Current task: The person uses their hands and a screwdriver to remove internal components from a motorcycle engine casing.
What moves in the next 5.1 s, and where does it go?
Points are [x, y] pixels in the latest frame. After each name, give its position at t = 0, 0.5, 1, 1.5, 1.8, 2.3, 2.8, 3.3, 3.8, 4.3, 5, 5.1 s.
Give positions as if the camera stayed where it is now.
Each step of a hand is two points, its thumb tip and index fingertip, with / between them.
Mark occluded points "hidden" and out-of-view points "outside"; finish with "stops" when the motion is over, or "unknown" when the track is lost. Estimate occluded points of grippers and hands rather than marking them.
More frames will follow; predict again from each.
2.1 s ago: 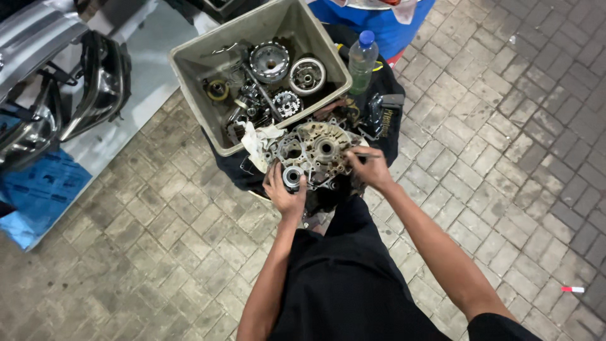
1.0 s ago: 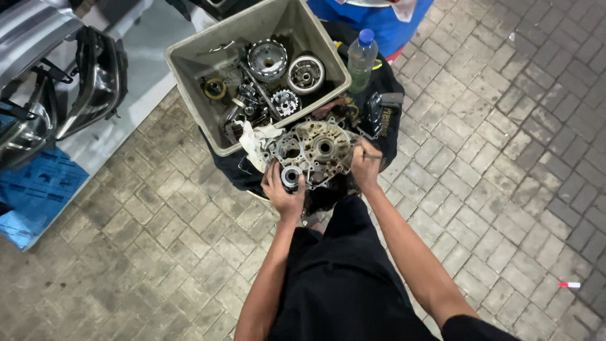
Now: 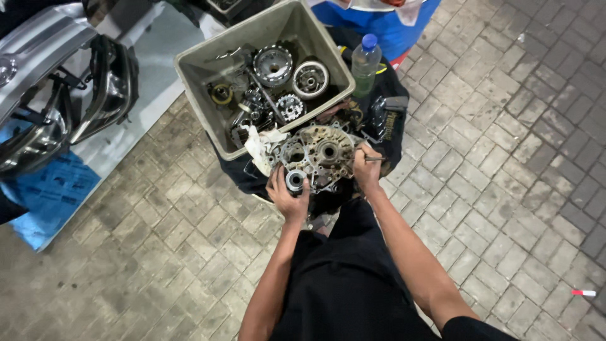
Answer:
thin metal screwdriver: [372, 158] [371, 159] [371, 158] [371, 165] [367, 159] [364, 165] [365, 152] [361, 149] [358, 157] [363, 153] [361, 158] [366, 157]
right hand: [362, 150]/[356, 157] [361, 149]/[354, 153] [361, 148]/[355, 153] [361, 153]/[354, 157] [361, 150]/[356, 153] [353, 156]/[350, 162] [351, 148]/[345, 155] [348, 145]/[342, 149] [345, 150]/[339, 155] [350, 149]/[347, 158] [347, 154]/[342, 161] [353, 149]/[346, 155]

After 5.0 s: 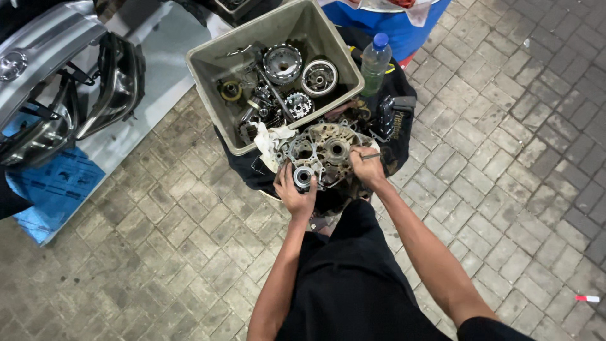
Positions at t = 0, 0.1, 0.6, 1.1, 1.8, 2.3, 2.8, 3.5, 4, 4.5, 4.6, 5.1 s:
thin metal screwdriver: [368, 156] [373, 156] [368, 158] [367, 156] [369, 145] [372, 145] [368, 151] [376, 146] [374, 136] [368, 138] [365, 134] [366, 129]
right hand: [354, 152]/[349, 160] [361, 148]/[354, 153] [354, 150]/[348, 155] [353, 152]/[350, 159] [356, 144]/[353, 153] [359, 142]/[356, 150] [356, 145]/[353, 145] [361, 140]/[357, 146] [362, 131]/[355, 136] [355, 138]/[349, 144] [352, 135]/[347, 139] [353, 130]/[350, 129]

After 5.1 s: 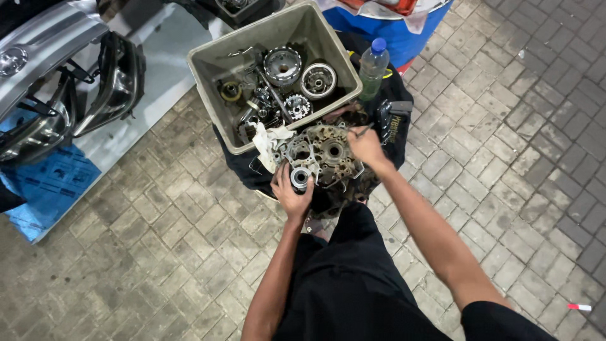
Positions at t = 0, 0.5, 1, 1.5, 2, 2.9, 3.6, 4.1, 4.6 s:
right hand: [349, 133]/[347, 132] [352, 136]/[348, 142] [345, 137]/[345, 140] [350, 135]/[348, 135] [351, 141]/[345, 148] [347, 135]/[345, 133] [347, 137]/[345, 140] [350, 137]/[346, 141] [343, 142]/[342, 145]

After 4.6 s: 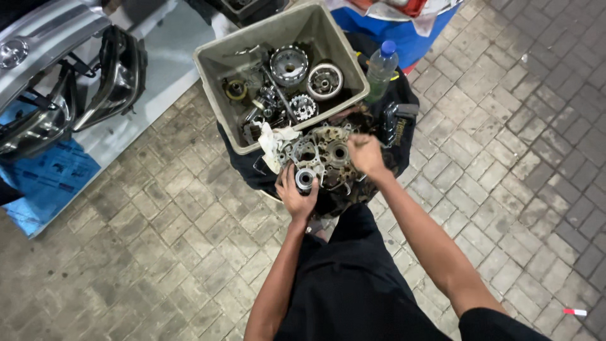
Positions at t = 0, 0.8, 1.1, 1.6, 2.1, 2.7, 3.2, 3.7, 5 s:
thin metal screwdriver: [360, 141] [363, 139] [370, 154] [359, 153] [380, 167] [362, 176] [362, 176] [371, 176] [353, 180]
right hand: [349, 143]/[347, 146] [352, 138]/[350, 140] [356, 151]/[352, 155] [344, 152]/[340, 154] [358, 160]/[360, 158] [349, 166]/[352, 168] [349, 169]/[355, 174] [362, 166]/[359, 174] [349, 169]/[349, 171]

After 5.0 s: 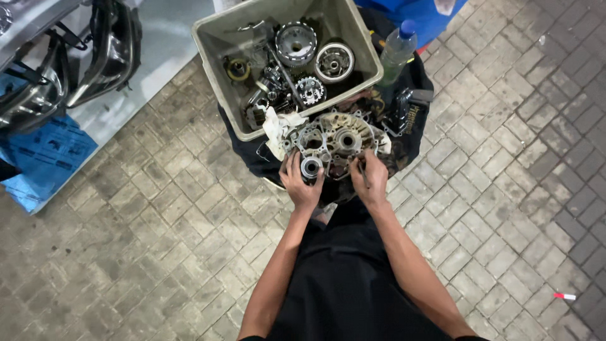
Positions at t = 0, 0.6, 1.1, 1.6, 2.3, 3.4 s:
thin metal screwdriver: [362, 170] [369, 151] [362, 129] [349, 148] [354, 144] [367, 150]
right hand: [358, 159]/[358, 162] [356, 159]/[359, 154] [353, 135]/[356, 137] [344, 155]/[356, 152] [347, 148]/[359, 146] [356, 148]/[366, 151]

